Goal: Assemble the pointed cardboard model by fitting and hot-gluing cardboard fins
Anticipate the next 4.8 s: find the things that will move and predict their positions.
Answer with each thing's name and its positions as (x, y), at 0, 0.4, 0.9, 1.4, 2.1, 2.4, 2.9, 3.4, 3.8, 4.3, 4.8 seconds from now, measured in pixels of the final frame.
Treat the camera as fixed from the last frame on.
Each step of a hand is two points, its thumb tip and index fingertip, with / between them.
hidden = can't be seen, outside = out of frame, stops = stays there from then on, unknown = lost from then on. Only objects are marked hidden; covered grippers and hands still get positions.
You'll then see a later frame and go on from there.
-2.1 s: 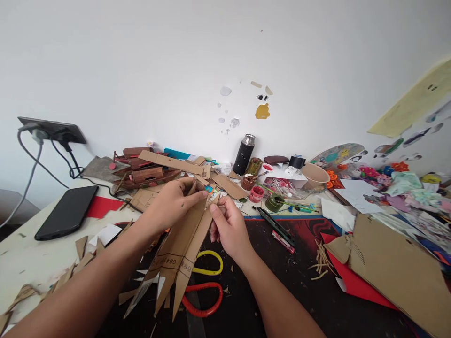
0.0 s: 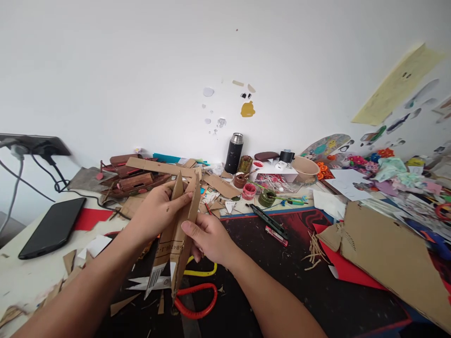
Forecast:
pointed cardboard model with fins: (176, 233) (177, 234) (178, 235) (180, 235) (179, 220) (177, 218) (179, 221) (179, 226) (184, 233) (177, 216) (179, 220)
left hand: (200, 194)/(193, 196) (196, 195)/(193, 198) (196, 186)/(193, 197) (195, 182)/(194, 199) (190, 188)/(192, 186) (190, 188)/(193, 189) (193, 191)/(195, 195) (198, 196)/(198, 199) (202, 197)/(204, 205) (188, 183)/(188, 182) (192, 188)/(192, 193)
right hand: (182, 221)/(185, 233) (180, 220)/(186, 231) (179, 221)/(186, 232) (175, 223)/(184, 231) (191, 211)/(188, 224) (187, 214)/(194, 229) (182, 218)/(188, 225) (194, 208)/(196, 221) (188, 213)/(190, 216) (185, 218)/(186, 226) (172, 234)/(180, 232)

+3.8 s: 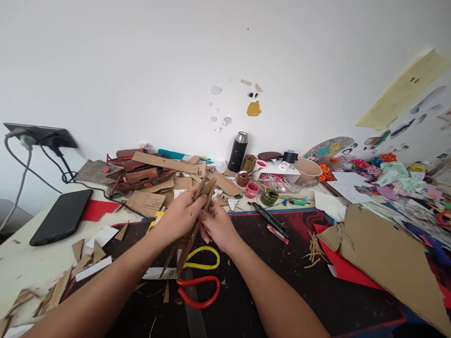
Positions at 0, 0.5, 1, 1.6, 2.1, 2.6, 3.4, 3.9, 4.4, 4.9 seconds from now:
pointed cardboard model with fins: (190, 227) (184, 210) (185, 215) (169, 192) hidden hidden (143, 184) (162, 192) (171, 205) (175, 209)
yellow hot glue gun: (157, 221) (157, 221) (157, 221) (157, 221) (158, 224) (156, 226) (202, 193) (213, 185) (222, 184) (224, 184)
left hand: (209, 193)/(209, 201) (196, 179)/(194, 178) (199, 184)/(198, 189) (174, 165)/(171, 167) unknown
right hand: (195, 208)/(195, 211) (193, 213)/(191, 221) (180, 227)/(186, 226) (191, 211)/(193, 220) (174, 225)/(181, 221) (171, 231)/(179, 218) (198, 199)/(203, 207) (204, 191)/(209, 200) (216, 189)/(211, 197) (218, 188)/(212, 200)

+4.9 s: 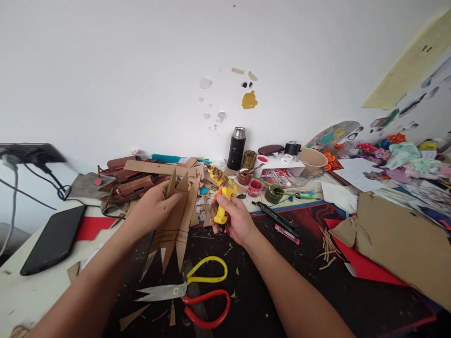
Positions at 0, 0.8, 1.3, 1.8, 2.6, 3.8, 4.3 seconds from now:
pointed cardboard model with fins: (173, 220) (179, 231) (181, 233) (181, 234) (175, 224) (175, 214) (171, 221)
yellow hot glue gun: (224, 190) (226, 194) (221, 195) (218, 199) (220, 197) (226, 196) (221, 198)
left hand: (185, 192)/(187, 190) (199, 200)/(195, 196) (204, 200)/(197, 201) (203, 200)/(198, 199) (189, 192)/(187, 191) (179, 189)/(179, 186) (172, 194)/(177, 190)
right hand: (218, 194)/(213, 206) (224, 197)/(209, 212) (228, 196)/(201, 214) (226, 198)/(196, 218) (225, 195)/(203, 212) (215, 198)/(206, 211) (206, 202)/(213, 216)

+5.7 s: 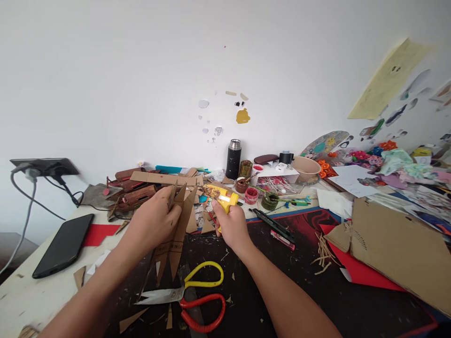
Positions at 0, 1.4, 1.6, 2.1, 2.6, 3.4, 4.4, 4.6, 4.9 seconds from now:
pointed cardboard model with fins: (172, 233) (171, 233) (171, 233) (171, 233) (170, 233) (171, 235) (170, 230) (162, 216) (145, 211)
yellow hot glue gun: (221, 198) (218, 201) (218, 201) (217, 202) (216, 203) (220, 200) (221, 200) (217, 203) (195, 228)
left hand: (176, 204)/(180, 199) (174, 203)/(177, 201) (174, 203)/(176, 201) (174, 204)/(176, 201) (173, 203)/(176, 201) (174, 202)/(178, 200) (172, 202)/(174, 199) (160, 192)/(163, 185) (147, 182)/(148, 172)
right hand: (211, 200)/(218, 219) (206, 204)/(213, 222) (206, 204)/(213, 224) (206, 205)/(212, 224) (204, 207)/(211, 224) (208, 203)/(214, 223) (209, 202)/(215, 220) (203, 206)/(210, 222) (178, 239)/(193, 250)

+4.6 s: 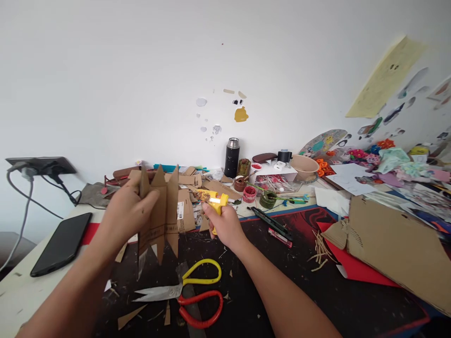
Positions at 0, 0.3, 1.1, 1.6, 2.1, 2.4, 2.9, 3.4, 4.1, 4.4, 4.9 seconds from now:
pointed cardboard model with fins: (159, 214) (143, 210) (162, 217) (169, 240) (172, 246) (172, 248) (168, 245) (167, 245) (175, 250) (179, 249) (180, 252)
yellow hot glue gun: (214, 201) (193, 226) (186, 234) (202, 244) stops
left hand: (157, 191)/(160, 183) (144, 180)/(146, 171) (167, 189)/(168, 183) (185, 204)/(188, 196) (190, 210)/(190, 205) (192, 204)/(184, 209) (187, 201)/(180, 205) (187, 200)/(181, 203) (193, 205)/(185, 210) (195, 205)/(183, 212) (197, 207)/(187, 214)
right hand: (201, 204)/(208, 220) (176, 237)/(191, 248) (182, 239)/(193, 245) (200, 206)/(199, 213) (201, 207)/(204, 219) (201, 207)/(203, 220) (201, 208)/(205, 221) (206, 203)/(205, 214) (203, 206)/(203, 215) (205, 206)/(205, 217) (202, 207)/(202, 220)

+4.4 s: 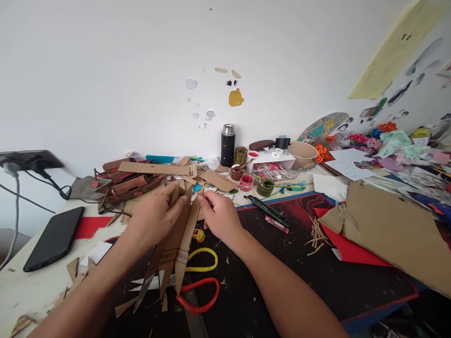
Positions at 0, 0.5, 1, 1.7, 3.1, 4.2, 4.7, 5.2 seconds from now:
left hand: (187, 195)/(175, 204) (189, 197)/(179, 205) (189, 197)/(177, 205) (188, 196)/(178, 206) (190, 196)/(185, 203) (190, 196)/(187, 204) (191, 197)/(184, 207) (192, 197)/(182, 207)

